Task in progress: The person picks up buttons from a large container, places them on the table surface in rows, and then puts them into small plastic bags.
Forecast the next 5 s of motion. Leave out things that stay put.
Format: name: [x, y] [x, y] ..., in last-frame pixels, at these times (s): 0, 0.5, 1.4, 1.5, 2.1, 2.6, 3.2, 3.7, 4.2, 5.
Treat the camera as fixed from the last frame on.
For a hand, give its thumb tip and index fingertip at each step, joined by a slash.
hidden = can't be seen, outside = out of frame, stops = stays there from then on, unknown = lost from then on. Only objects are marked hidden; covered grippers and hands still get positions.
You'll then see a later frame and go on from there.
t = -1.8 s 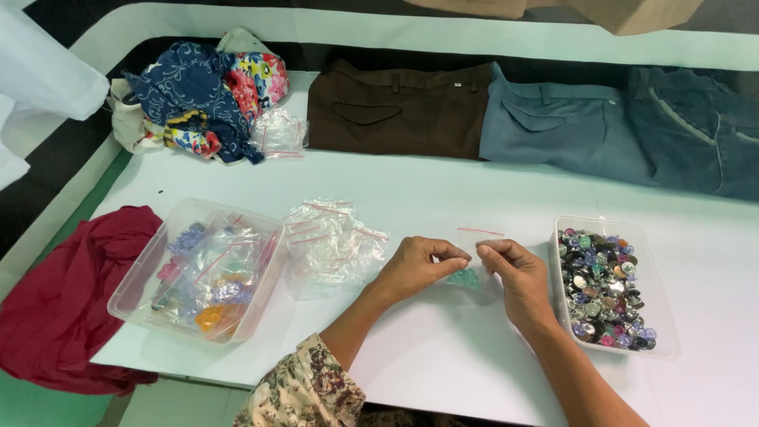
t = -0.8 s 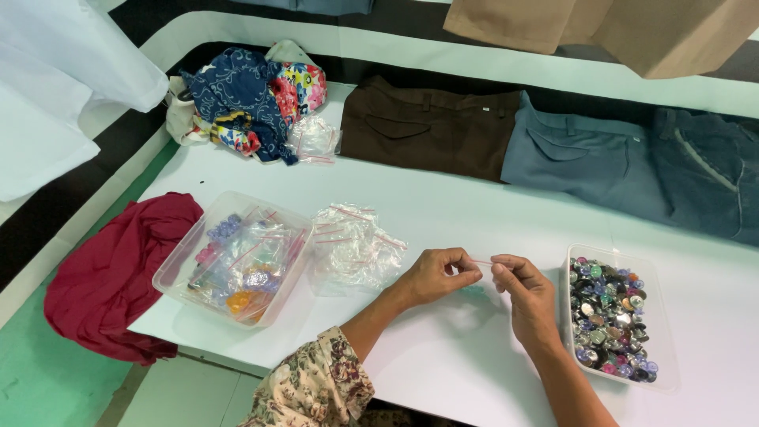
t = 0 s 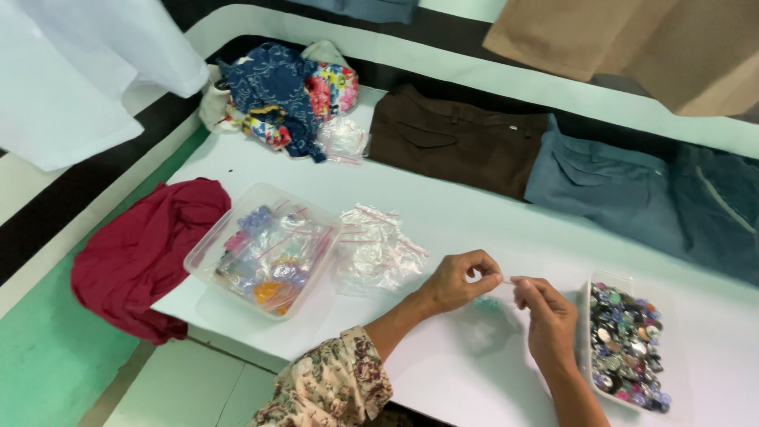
small zip bag of green buttons: [492, 300] [427, 280] [292, 226] [297, 225] [330, 220] stops
clear tub of mixed buttons: [629, 344] [629, 344] [629, 344] [629, 344] [629, 344] [629, 344] [657, 337] [607, 338] [586, 332] [609, 305]
left hand: [498, 278]/[497, 280] [429, 257]/[430, 259] [320, 267]/[310, 252] [320, 265]/[311, 251] [328, 260]/[321, 250] [370, 275]/[369, 264] [520, 355]/[530, 352] [522, 347]/[531, 345] [547, 314]/[548, 285] [530, 299]/[543, 279]
right hand: [523, 285]/[514, 281] [467, 253]/[455, 258] [322, 263]/[324, 258] [326, 262]/[326, 259] [339, 257]/[338, 254] [477, 291]/[474, 278] [600, 356]/[611, 340] [579, 372]/[579, 350] [564, 344]/[552, 309] [562, 334]/[554, 306]

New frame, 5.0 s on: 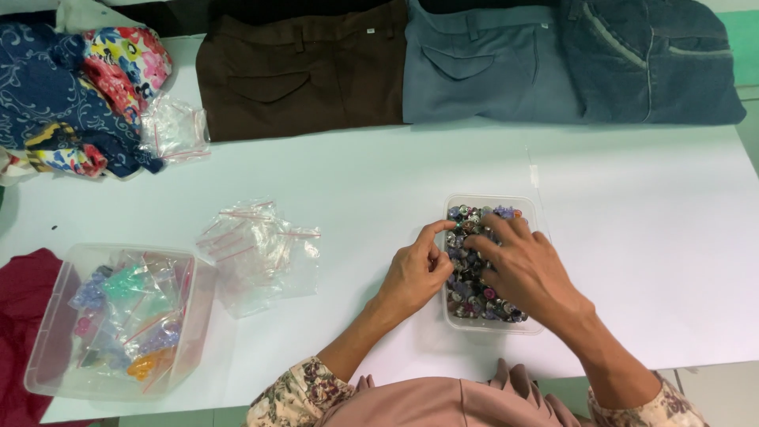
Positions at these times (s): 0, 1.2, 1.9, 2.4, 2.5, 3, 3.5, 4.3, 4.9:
small black button: hidden hidden hidden hidden hidden hidden [402, 262] [383, 274] [371, 282]
small black button: hidden hidden hidden hidden hidden hidden [420, 272] [396, 275] [380, 277]
left hand: [442, 258]/[451, 227] [476, 269]/[478, 264] [495, 248]/[509, 239] [491, 250]/[491, 246] [493, 252]/[492, 246] [493, 263]/[492, 253] [400, 267]/[395, 260] [444, 275]/[446, 269] [467, 279]/[466, 267]
right hand: [488, 276]/[473, 247] [514, 290]/[503, 246] [551, 257]/[545, 246] [512, 262]/[513, 255] [514, 261]/[513, 255] [517, 271]/[513, 260] [423, 280]/[417, 270] [496, 266]/[491, 257] [495, 271]/[488, 252]

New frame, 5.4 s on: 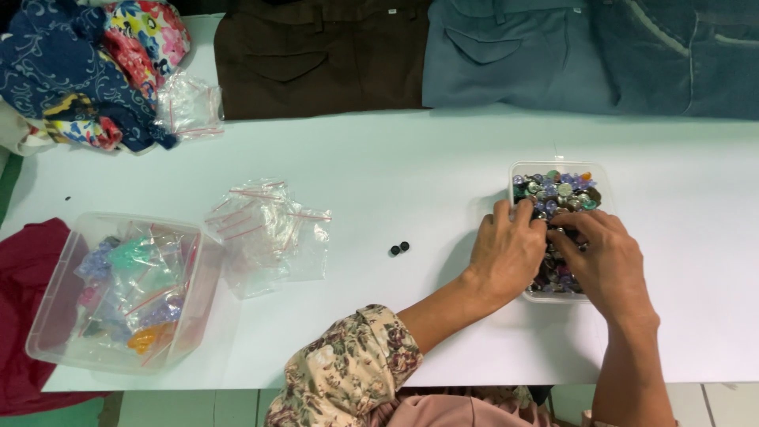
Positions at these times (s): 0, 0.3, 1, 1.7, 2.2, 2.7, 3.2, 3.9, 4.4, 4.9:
small black button: hidden hidden hidden hidden hidden hidden hidden [518, 258] [518, 267] [495, 256]
left hand: [531, 238]/[532, 230] [529, 254]/[524, 237] [396, 286]/[393, 271] [525, 272]/[522, 272] [536, 272]/[538, 259] [535, 274]/[538, 260] [550, 256]/[542, 246] [519, 261]/[516, 253] [519, 266]/[516, 260] [494, 258]/[489, 250]
right hand: [555, 239]/[555, 221] [552, 233]/[558, 221] [412, 277]/[408, 265] [567, 260]/[563, 245] [560, 259]/[557, 249] [557, 259]/[558, 250] [586, 248]/[581, 241] [551, 257]/[549, 229] [582, 260]/[571, 232] [544, 215]/[550, 210]

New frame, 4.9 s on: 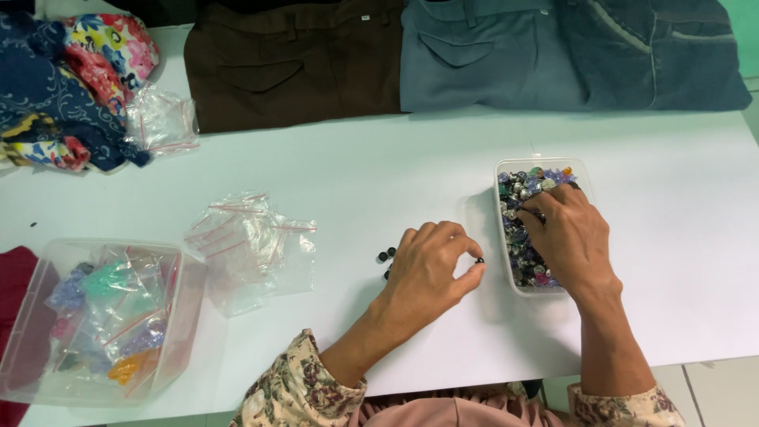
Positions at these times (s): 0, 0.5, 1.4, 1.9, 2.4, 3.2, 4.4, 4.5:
small black button: [480, 260] [377, 230] [382, 233] [374, 240] stops
small black button: hidden [422, 228] [390, 231] [385, 233] stops
left hand: [480, 264]/[475, 255] [371, 236]/[365, 229] [377, 232]/[377, 227] [476, 211]/[477, 200] [497, 174]/[502, 174] [504, 177]/[504, 167] [379, 318]/[370, 304] [378, 319]/[370, 303]
right hand: [524, 216]/[530, 211] [420, 236]/[416, 224] [399, 239]/[393, 227] [530, 202]/[519, 191] [539, 226]/[531, 217] [505, 208]/[510, 200] [391, 314]/[387, 296] [391, 314]/[386, 297]

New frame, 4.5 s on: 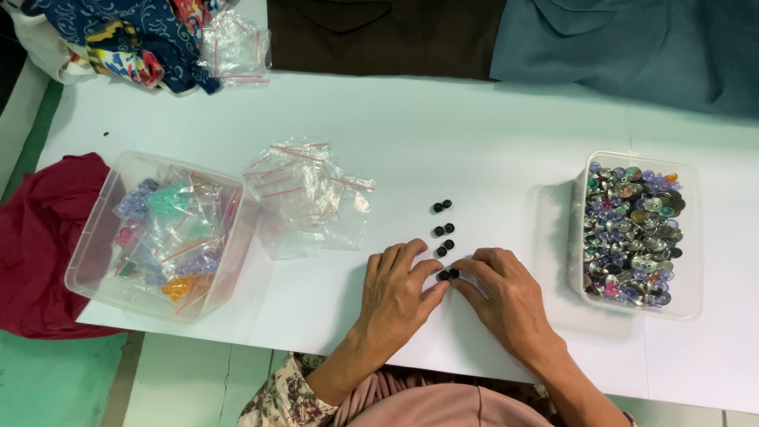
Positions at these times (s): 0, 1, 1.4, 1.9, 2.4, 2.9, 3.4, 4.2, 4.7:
small black button: [444, 275] [470, 290] stops
small black button: [454, 273] [484, 289] stops
small black button: hidden hidden hidden hidden hidden hidden [483, 172] [459, 197] [459, 197]
small black button: hidden [680, 250] [674, 246] [705, 246] [723, 268] [719, 256] [500, 186] [460, 187] [471, 197]
small clear zip bag with red seal: [345, 213] [345, 213] [345, 213] [345, 213] [345, 213] [345, 213] [345, 213] [345, 213] [356, 233]
left hand: [444, 283]/[438, 265] [607, 235]/[624, 239] [642, 216]/[646, 227] [669, 230]/[675, 235] [673, 279]/[664, 287] [672, 238]/[670, 254] [463, 173]/[461, 171] [431, 182]/[434, 174] [334, 235]/[337, 225]
right hand: [455, 282]/[455, 263] [684, 264]/[684, 244] [677, 258]/[675, 242] [705, 257]/[713, 243] [727, 280]/[734, 264] [718, 270]/[729, 254] [504, 192]/[506, 177] [457, 187]/[458, 175] [374, 206]/[379, 187]

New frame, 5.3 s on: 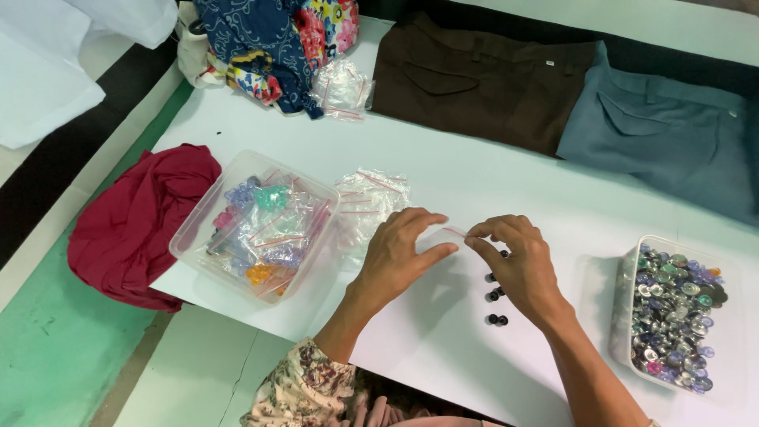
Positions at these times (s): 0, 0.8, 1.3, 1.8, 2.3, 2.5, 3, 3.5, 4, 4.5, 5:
small black button: [504, 254] [504, 254] [504, 254] [504, 254] [504, 254] [504, 254] [504, 254] [517, 265] [526, 262] hidden hidden
small black button: [513, 230] [513, 230] [513, 230] [513, 230] [515, 241] [516, 241] [487, 247] hidden hidden hidden hidden
small clear zip bag with red seal: [452, 242] [513, 256] [506, 264] [499, 248] [493, 246] [491, 248] [494, 251] [495, 250] [495, 253] [495, 257] [489, 250]
left hand: [454, 247]/[442, 219] [513, 250]/[516, 244] [520, 286]/[534, 241] [511, 265]/[515, 226] [505, 265]/[509, 222] [503, 266]/[508, 223] [507, 272]/[510, 228] [502, 271]/[508, 227] [503, 274]/[510, 230] [503, 277]/[509, 236] [495, 269]/[502, 226]
right hand: [469, 243]/[469, 238] [515, 267]/[529, 254] [529, 274]/[526, 276] [552, 250]/[550, 241] [516, 253]/[519, 238] [517, 252]/[520, 238] [528, 253]/[531, 234] [515, 282]/[515, 260] [519, 269]/[520, 255] [531, 262]/[533, 248] [510, 292]/[504, 280]

